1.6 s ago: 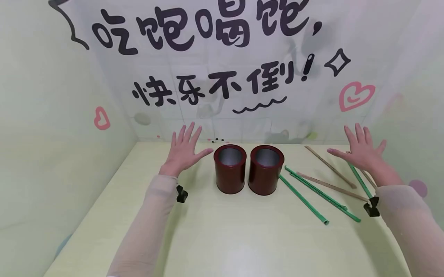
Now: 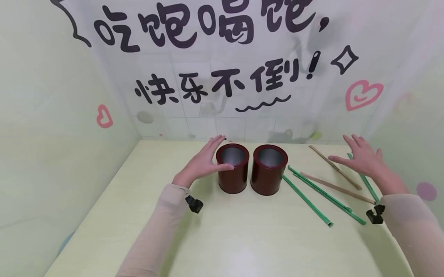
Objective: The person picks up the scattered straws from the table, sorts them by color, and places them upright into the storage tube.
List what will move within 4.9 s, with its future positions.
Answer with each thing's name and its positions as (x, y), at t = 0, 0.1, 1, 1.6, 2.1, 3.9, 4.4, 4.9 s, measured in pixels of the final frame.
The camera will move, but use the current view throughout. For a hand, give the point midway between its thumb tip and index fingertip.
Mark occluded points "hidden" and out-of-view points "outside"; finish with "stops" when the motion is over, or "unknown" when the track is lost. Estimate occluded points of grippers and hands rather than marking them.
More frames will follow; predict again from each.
green wrapped straw: (365, 181) (365, 181) (365, 181) (365, 181) (365, 181) hidden (362, 162) (349, 161)
left hand: (223, 151) (223, 152) (220, 156) stops
right hand: (331, 146) (331, 146) (337, 150) (351, 161) (361, 171) unknown

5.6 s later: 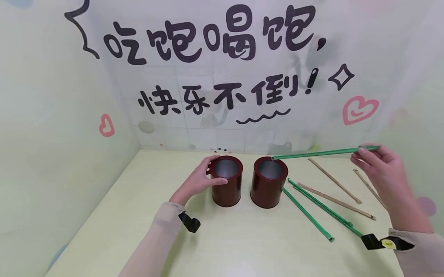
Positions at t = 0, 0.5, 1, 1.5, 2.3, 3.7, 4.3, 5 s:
green wrapped straw: (325, 152) (287, 149) (267, 153) (256, 158) (239, 170) stops
right hand: (354, 151) (310, 140) (284, 140) (272, 145) (286, 153) (315, 174) (317, 184) (314, 205)

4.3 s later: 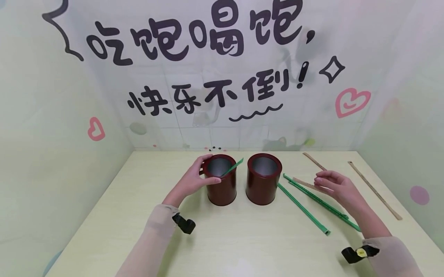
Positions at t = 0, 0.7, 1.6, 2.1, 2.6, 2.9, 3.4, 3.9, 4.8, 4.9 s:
green wrapped straw: (302, 209) (302, 209) (304, 207) (308, 200) (307, 168) (307, 145) (288, 130) (269, 124) (252, 122) (251, 123)
right hand: (311, 179) (308, 200) (301, 212) (304, 205) (308, 185) (304, 166) (282, 151) (263, 145) (239, 143) (237, 143)

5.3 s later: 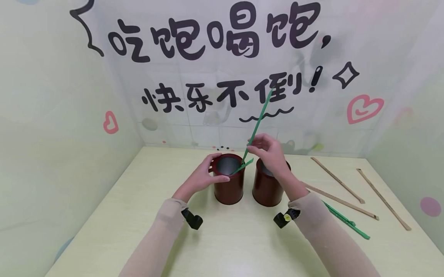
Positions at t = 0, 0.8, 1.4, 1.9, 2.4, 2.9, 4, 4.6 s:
green wrapped straw: (257, 125) (261, 142) (245, 161) stops
green wrapped straw: (333, 210) (333, 210) (333, 210) (333, 210) (333, 210) (333, 210) (322, 201) (325, 196)
right hand: (242, 144) (234, 152) (248, 154) (275, 159) (295, 169) (309, 179) (313, 204) (311, 197)

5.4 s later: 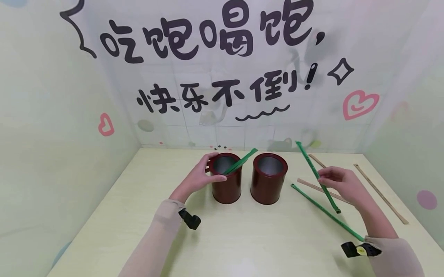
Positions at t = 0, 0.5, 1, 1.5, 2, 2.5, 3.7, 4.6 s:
green wrapped straw: (318, 177) (314, 163) (302, 150) (276, 146) (262, 141) (247, 146) (241, 160) (241, 160)
right hand: (311, 177) (306, 167) (293, 155) (267, 151) (251, 147) (239, 150) (279, 160) (309, 177)

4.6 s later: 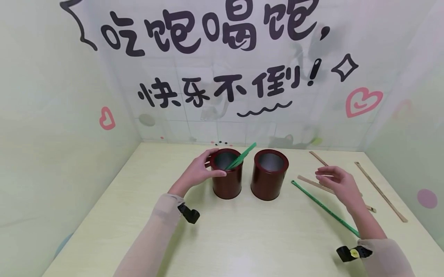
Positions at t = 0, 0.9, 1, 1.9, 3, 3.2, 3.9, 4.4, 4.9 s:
green wrapped straw: (326, 209) (326, 209) (326, 209) (326, 211) (331, 176) (337, 169) (344, 150) (337, 141) (322, 132)
right hand: (310, 174) (312, 192) (312, 194) (311, 204) (324, 175) (328, 170) (332, 153) (323, 143) (309, 135)

